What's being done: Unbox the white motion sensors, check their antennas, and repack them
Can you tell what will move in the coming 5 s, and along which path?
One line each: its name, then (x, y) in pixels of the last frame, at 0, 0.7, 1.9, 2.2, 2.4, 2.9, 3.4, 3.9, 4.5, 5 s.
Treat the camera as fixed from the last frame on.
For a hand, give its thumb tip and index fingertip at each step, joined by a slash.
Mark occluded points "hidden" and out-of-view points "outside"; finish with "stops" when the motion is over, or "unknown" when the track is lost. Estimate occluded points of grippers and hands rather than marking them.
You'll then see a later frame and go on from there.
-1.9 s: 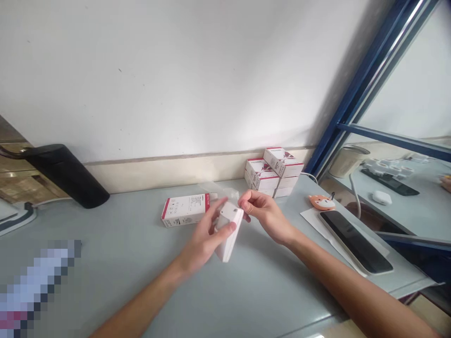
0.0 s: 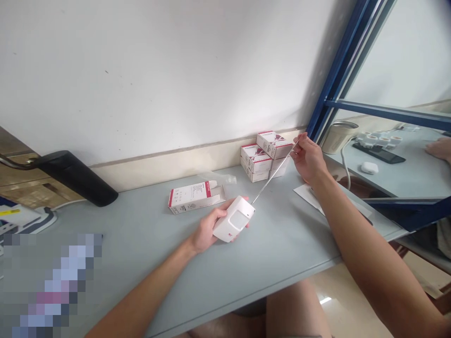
white motion sensor with antenna: (234, 220) (226, 215) (177, 183) (201, 195) (208, 201) (207, 203) (205, 203) (204, 204) (212, 207) (210, 205)
clear plastic bag: (222, 179) (222, 179) (219, 173) (235, 162) (242, 168) (246, 174) (247, 174) (241, 174) stops
left hand: (228, 209)/(246, 200) (217, 205)/(239, 195) (170, 183)/(185, 173) (192, 188)/(209, 182) (199, 192)/(216, 184) (198, 194)/(218, 184) (196, 193)/(216, 184) (195, 192)/(215, 183) (204, 193)/(218, 182) (202, 191)/(217, 184)
right hand: (301, 133)/(299, 140) (297, 132)/(293, 142) (233, 173)/(229, 169) (255, 155)/(254, 145) (258, 155)/(256, 146) (258, 154)/(256, 149) (257, 152)/(252, 151) (255, 150)/(252, 150) (253, 150)/(249, 154) (252, 151)/(247, 154)

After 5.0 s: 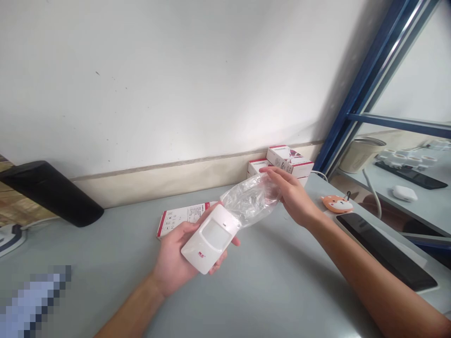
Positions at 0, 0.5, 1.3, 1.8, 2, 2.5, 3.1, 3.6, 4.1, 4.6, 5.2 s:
white motion sensor with antenna: (211, 238) (212, 241) (233, 220) (229, 220) (229, 220) (216, 212) (204, 212) (205, 212) (206, 214) (216, 206) (224, 213)
clear plastic bag: (249, 199) (242, 203) (228, 205) (229, 218) (230, 219) (216, 212) (204, 211) (205, 210) (206, 212) (216, 206) (224, 213)
left hand: (202, 220)/(222, 208) (205, 224)/(222, 213) (228, 232)/(226, 211) (236, 240)/(227, 211) (235, 235)/(228, 214) (220, 222)/(213, 211) (196, 206)/(202, 200) (197, 206)/(202, 204) (211, 215)/(211, 202) (216, 222)/(193, 190) (217, 229)/(212, 204)
right hand: (267, 170)/(260, 173) (269, 168)/(253, 168) (233, 232)/(229, 209) (235, 244)/(225, 226) (235, 247)/(225, 232) (231, 240)/(233, 239) (229, 215)/(230, 216) (220, 235)/(217, 230) (227, 216)/(223, 216) (239, 205)/(245, 204) (245, 193)/(246, 203)

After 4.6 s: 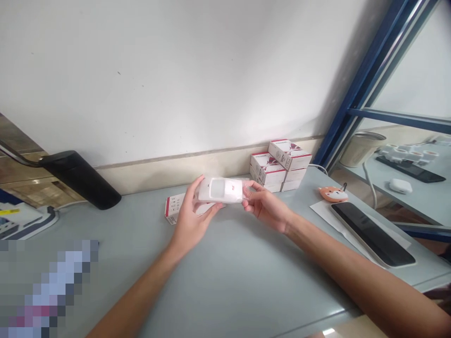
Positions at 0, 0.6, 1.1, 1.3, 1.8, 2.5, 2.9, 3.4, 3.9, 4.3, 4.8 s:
white motion sensor with antenna: (221, 191) (228, 197) (229, 196) (225, 197) (225, 195) (215, 207) (221, 217) (235, 192) (241, 185) (240, 185) (237, 184)
clear plastic bag: (221, 191) (228, 197) (229, 196) (225, 197) (225, 196) (215, 205) (220, 215) (234, 190) (241, 184) stops
red and white sensor box: (175, 207) (175, 207) (175, 207) (175, 207) (175, 207) (175, 207) (175, 207) (194, 202) (209, 204) (210, 205) (213, 204)
left hand: (221, 204)/(200, 177) (221, 210)/(216, 190) (223, 207)/(214, 186) (221, 200)/(215, 186) (206, 194)/(220, 185) (203, 190)/(206, 215) (220, 197)/(219, 206) (204, 207)/(201, 191) (219, 210)/(220, 191) (218, 208)/(222, 193) (222, 208)/(217, 192)
right hand: (241, 190)/(246, 190) (246, 180)/(247, 189) (247, 181)/(249, 192) (246, 180)/(253, 195) (239, 189)/(245, 196) (227, 219)/(230, 198) (227, 235)/(209, 203) (230, 210)/(236, 176) (233, 197)/(251, 184) (234, 202)/(249, 189) (232, 201)/(246, 189)

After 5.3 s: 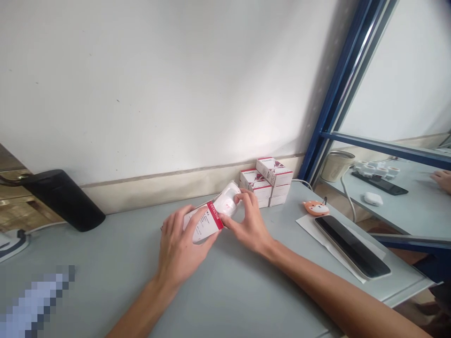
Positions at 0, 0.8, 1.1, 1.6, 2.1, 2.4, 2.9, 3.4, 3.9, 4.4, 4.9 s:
white motion sensor with antenna: (225, 202) (215, 205) (212, 208) hidden hidden hidden hidden hidden hidden hidden hidden
clear plastic bag: (226, 199) (215, 202) (212, 205) hidden hidden hidden hidden hidden hidden hidden hidden
red and white sensor box: (202, 223) (203, 223) (204, 223) (202, 235) (199, 238) (209, 233) (217, 229) (216, 228) (211, 215) (198, 218) (178, 208)
left hand: (212, 225)/(206, 209) (210, 227)/(199, 201) (212, 228)/(199, 199) (212, 231)/(193, 211) (214, 233)/(187, 219) (218, 238)/(198, 227) (206, 226)/(207, 210) (209, 226)/(209, 215) (192, 214)/(185, 206) (204, 232)/(212, 216) (177, 221)/(190, 207)
right hand: (223, 215)/(234, 205) (218, 235)/(212, 216) (219, 229)/(222, 211) (217, 230)/(221, 212) (213, 238)/(212, 223) (221, 233)/(219, 218) (229, 216)/(226, 217) (222, 230)/(221, 219) (216, 232)/(211, 210) (241, 202)/(231, 195) (255, 198)/(243, 185)

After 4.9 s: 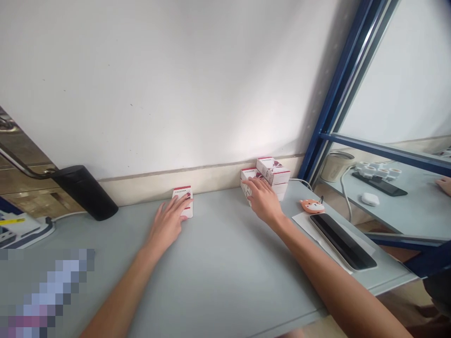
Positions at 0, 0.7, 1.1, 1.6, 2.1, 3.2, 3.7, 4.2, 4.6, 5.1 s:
red and white sensor box: (254, 180) (205, 207) (214, 211) (224, 213) (220, 223) (207, 213) (210, 210) stops
small white mounting bracket: hidden hidden hidden hidden (218, 231) (216, 216) (231, 192) (255, 186) (254, 188) hidden
left hand: (181, 214)/(193, 202) (208, 210)/(192, 194) (216, 224)/(199, 200) (217, 229)/(225, 223) (222, 232)/(216, 230) (209, 219)/(213, 215) (210, 218)/(215, 212) (208, 219)/(215, 213) stops
right hand: (253, 195)/(242, 183) (221, 214)/(222, 198) (221, 215)/(220, 203) (237, 191)/(233, 195) (234, 200)/(227, 197) (223, 212)/(219, 208) (239, 188)/(241, 190) (257, 186)/(253, 184) (256, 189)/(255, 191) (230, 206)/(225, 203)

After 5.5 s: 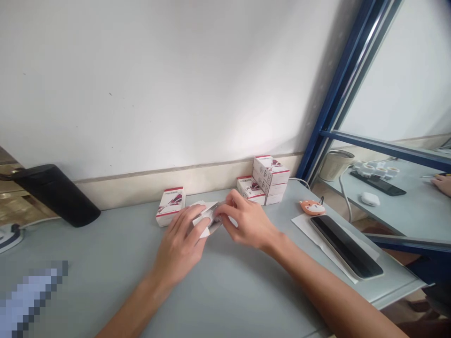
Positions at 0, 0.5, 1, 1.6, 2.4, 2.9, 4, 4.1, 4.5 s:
red and white sensor box: (204, 220) (201, 216) (198, 213) (203, 217) (210, 216) (205, 215) (199, 218) stops
white motion sensor in clear bag: hidden hidden hidden hidden (226, 204) (246, 185) (224, 209) (223, 210) (228, 219)
left hand: (201, 225)/(211, 220) (202, 222)/(207, 217) (201, 220)/(200, 211) (200, 224)/(207, 218) (211, 228)/(203, 205) (205, 218)/(197, 204) (213, 223)/(220, 220) (214, 224)/(221, 220) (220, 228)/(231, 222)
right hand: (225, 214)/(217, 213) (234, 214)/(216, 215) (254, 184)/(249, 183) (228, 207)/(218, 204) (226, 201)/(226, 203) (265, 166)/(264, 173) (235, 188)/(230, 193) (235, 189)/(233, 195) (245, 179)/(244, 189)

